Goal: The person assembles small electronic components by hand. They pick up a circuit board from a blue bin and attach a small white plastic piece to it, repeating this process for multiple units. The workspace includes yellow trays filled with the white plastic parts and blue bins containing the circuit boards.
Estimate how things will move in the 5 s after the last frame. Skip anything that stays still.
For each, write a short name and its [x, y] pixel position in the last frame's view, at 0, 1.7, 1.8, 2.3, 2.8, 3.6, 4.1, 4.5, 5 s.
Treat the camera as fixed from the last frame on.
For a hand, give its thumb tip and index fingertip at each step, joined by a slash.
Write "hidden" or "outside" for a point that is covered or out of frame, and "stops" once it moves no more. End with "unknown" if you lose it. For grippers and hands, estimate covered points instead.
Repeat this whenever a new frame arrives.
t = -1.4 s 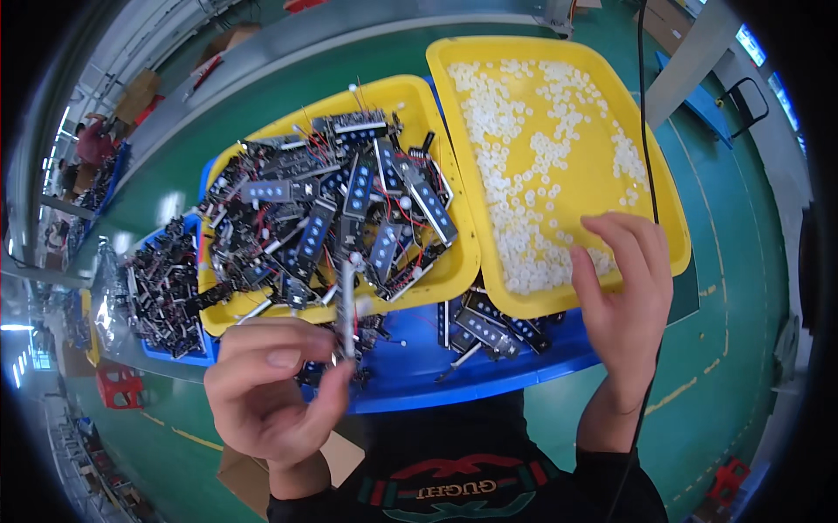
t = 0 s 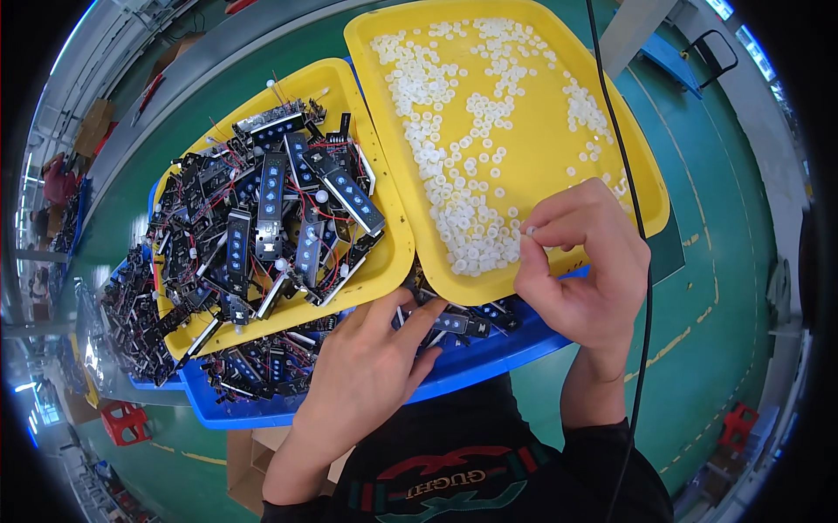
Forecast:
black circuit board with wires: hidden [349, 381] [346, 385] [336, 385] [344, 399] [155, 265] [180, 218] stops
small white plastic cap: [530, 230] [423, 352] [423, 356] [416, 373] [422, 370] hidden hidden hidden hidden
left hand: [424, 354]/[433, 314] [414, 397]/[402, 365] [416, 395]/[405, 368] [408, 385]/[392, 366] [415, 376]/[392, 362] [165, 252]/[154, 235] [136, 212]/[152, 207] [383, 358]/[389, 327] [422, 346]/[411, 312]
right hand: [530, 241]/[548, 239] [424, 360]/[422, 335] [427, 362]/[424, 343] [422, 377]/[423, 347] [427, 379]/[431, 359] [510, 218]/[520, 180] [510, 230]/[515, 204] [507, 225]/[511, 199] [509, 220]/[520, 215]

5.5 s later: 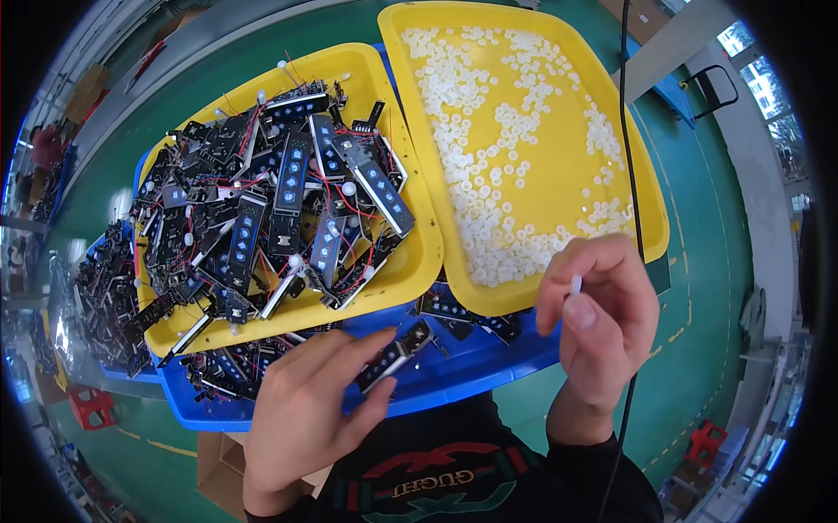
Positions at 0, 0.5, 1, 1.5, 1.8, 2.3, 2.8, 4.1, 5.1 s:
black circuit board with wires: [390, 358] [312, 377] [329, 362] [337, 355] [339, 364] [351, 370] [348, 369] [161, 123] [186, 195]
small white plastic cap: [576, 284] [458, 370] [419, 357] [422, 372] [413, 399] [429, 408] [414, 410] hidden hidden
left hand: [377, 385]/[384, 334] [315, 418]/[299, 345] [341, 405]/[332, 333] [398, 430]/[352, 334] [411, 433]/[365, 355] [417, 429]/[384, 373] [411, 429]/[379, 371] [173, 146]/[160, 129] [421, 349]/[420, 314]
right hand: [559, 300]/[559, 269] [446, 383]/[442, 350] [414, 370]/[416, 344] [420, 382]/[413, 358] [416, 405]/[410, 382] [417, 418]/[416, 390] [408, 414]/[400, 389] [524, 221]/[540, 193] [526, 229]/[531, 221]

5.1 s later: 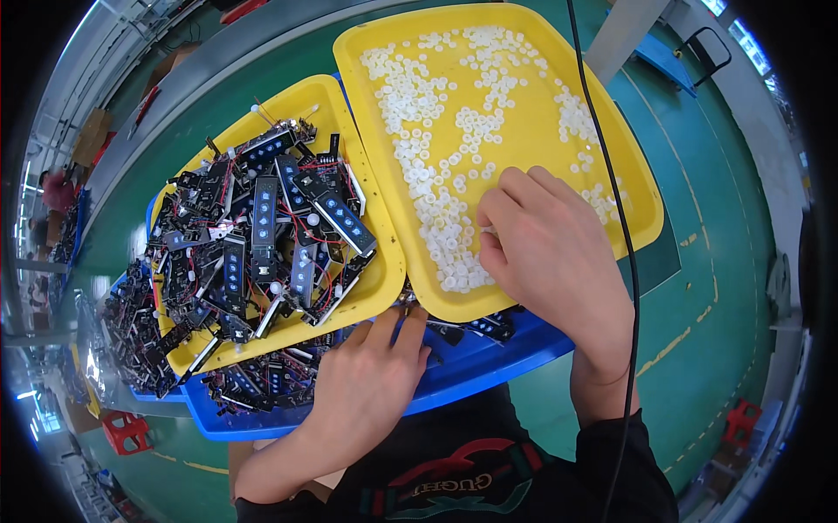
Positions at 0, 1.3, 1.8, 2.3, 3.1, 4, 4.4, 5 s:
black circuit board with wires: hidden [300, 379] [327, 380] [331, 379] [338, 415] [338, 318] [210, 143] [186, 178]
small white plastic cap: hidden [389, 347] [418, 359] [416, 385] [402, 390] hidden hidden hidden
left hand: [414, 356]/[409, 323] [343, 408]/[359, 369] [376, 402]/[390, 391] [387, 402]/[394, 390] [414, 412]/[413, 409] [333, 326]/[321, 338] [213, 170]/[190, 179] [310, 409]/[301, 386]
right hand: [501, 230]/[504, 223] [403, 375]/[386, 337] [413, 377]/[406, 345] [414, 401]/[404, 376] [407, 397]/[391, 373] [502, 262]/[498, 199] [525, 223]/[521, 196] [518, 240]/[518, 221]

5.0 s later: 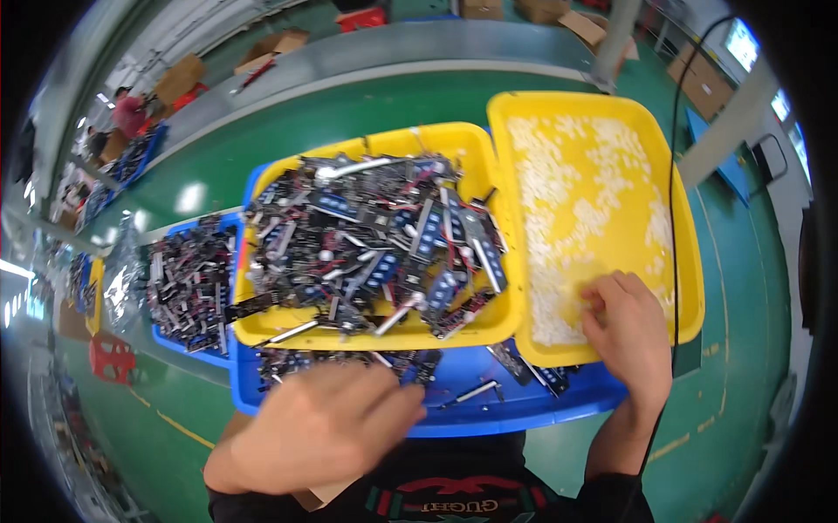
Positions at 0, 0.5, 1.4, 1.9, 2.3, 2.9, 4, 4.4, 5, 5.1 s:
black circuit board with wires: hidden hidden hidden hidden hidden hidden hidden [413, 395] [379, 319] [377, 327]
small white plastic cap: hidden hidden hidden hidden hidden hidden hidden hidden [490, 284] [473, 308]
left hand: [399, 409]/[403, 387] [472, 412]/[488, 356] [535, 358]/[540, 304] [517, 375]/[538, 309] [495, 372]/[512, 327] [443, 374]/[467, 351] [386, 395]/[413, 381] [381, 403]/[425, 387] [368, 331]/[384, 294] [375, 335]/[391, 305]
right hand: [591, 313]/[595, 298] [578, 257]/[581, 204] [540, 226]/[543, 203] [548, 237]/[544, 221] [535, 228]/[531, 225] [559, 230]/[555, 227] [553, 245]/[551, 242] [564, 245]/[564, 241] [498, 294]/[486, 265] [482, 320]/[469, 289]

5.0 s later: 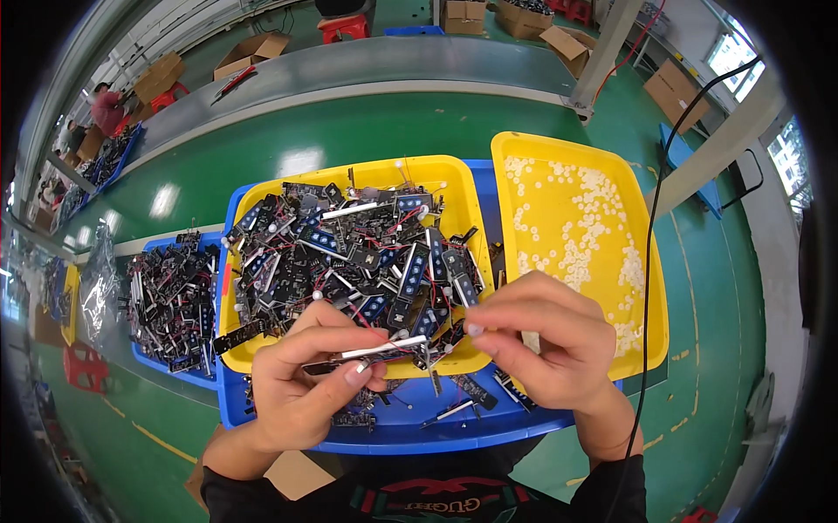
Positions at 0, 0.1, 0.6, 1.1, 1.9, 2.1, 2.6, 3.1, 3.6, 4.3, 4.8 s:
black circuit board with wires: [369, 353] [368, 360] [379, 406] [372, 405] [372, 408] [267, 323] [412, 273] stops
black circuit board with wires: [450, 412] [450, 412] [450, 412] [450, 412] [450, 412] [450, 412] [450, 412] [454, 409] [437, 428] [411, 431] [398, 416]
small white plastic cap: [473, 328] [458, 350] [436, 388] [425, 405] [431, 391] [289, 385] hidden hidden hidden hidden hidden
left hand: [363, 368]/[377, 335] [369, 370]/[383, 344] [411, 421]/[415, 393] [415, 421]/[408, 396] [394, 417]/[398, 389] [290, 341]/[275, 328] [337, 359]/[336, 328] [431, 433]/[441, 403] [425, 439]/[448, 413] [423, 448]/[440, 430] [423, 428]/[425, 410]
right hand: [479, 334]/[470, 314] [465, 357]/[455, 335] [440, 405]/[432, 380] [430, 427]/[421, 394] [435, 387]/[440, 357] [519, 283]/[527, 265] [543, 291]/[547, 282] [553, 280]/[558, 276] [512, 292]/[508, 271] [452, 399]/[440, 371] [447, 406]/[423, 383]

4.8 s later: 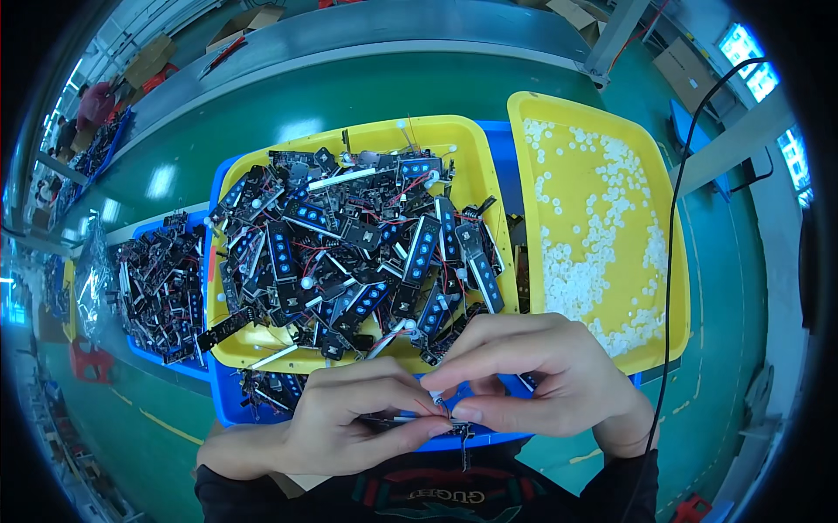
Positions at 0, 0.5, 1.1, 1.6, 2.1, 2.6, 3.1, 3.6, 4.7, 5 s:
black circuit board with wires: [406, 420] [402, 419] [402, 421] [402, 425] [350, 356] [266, 229] [265, 243] stops
black circuit board with wires: [490, 381] [490, 381] [490, 381] [490, 381] [490, 381] [490, 381] [490, 381] [490, 381] [463, 397] [467, 408]
left hand: [434, 432]/[437, 412] [436, 429]/[435, 410] [435, 428]/[436, 414] [431, 437]/[438, 420] [324, 371]/[321, 353] [277, 273]/[282, 236] [424, 428]/[455, 408] [424, 390]/[438, 367] [419, 445]/[437, 421] [414, 467]/[462, 372]
right hand: [463, 412]/[436, 388] [453, 416]/[435, 394] [456, 421]/[444, 402] [460, 437]/[451, 426] [531, 285]/[536, 251] [559, 286]/[563, 271] [568, 289]/[571, 282] [581, 276]/[580, 272] [584, 237]/[575, 228] [575, 250]/[561, 232]

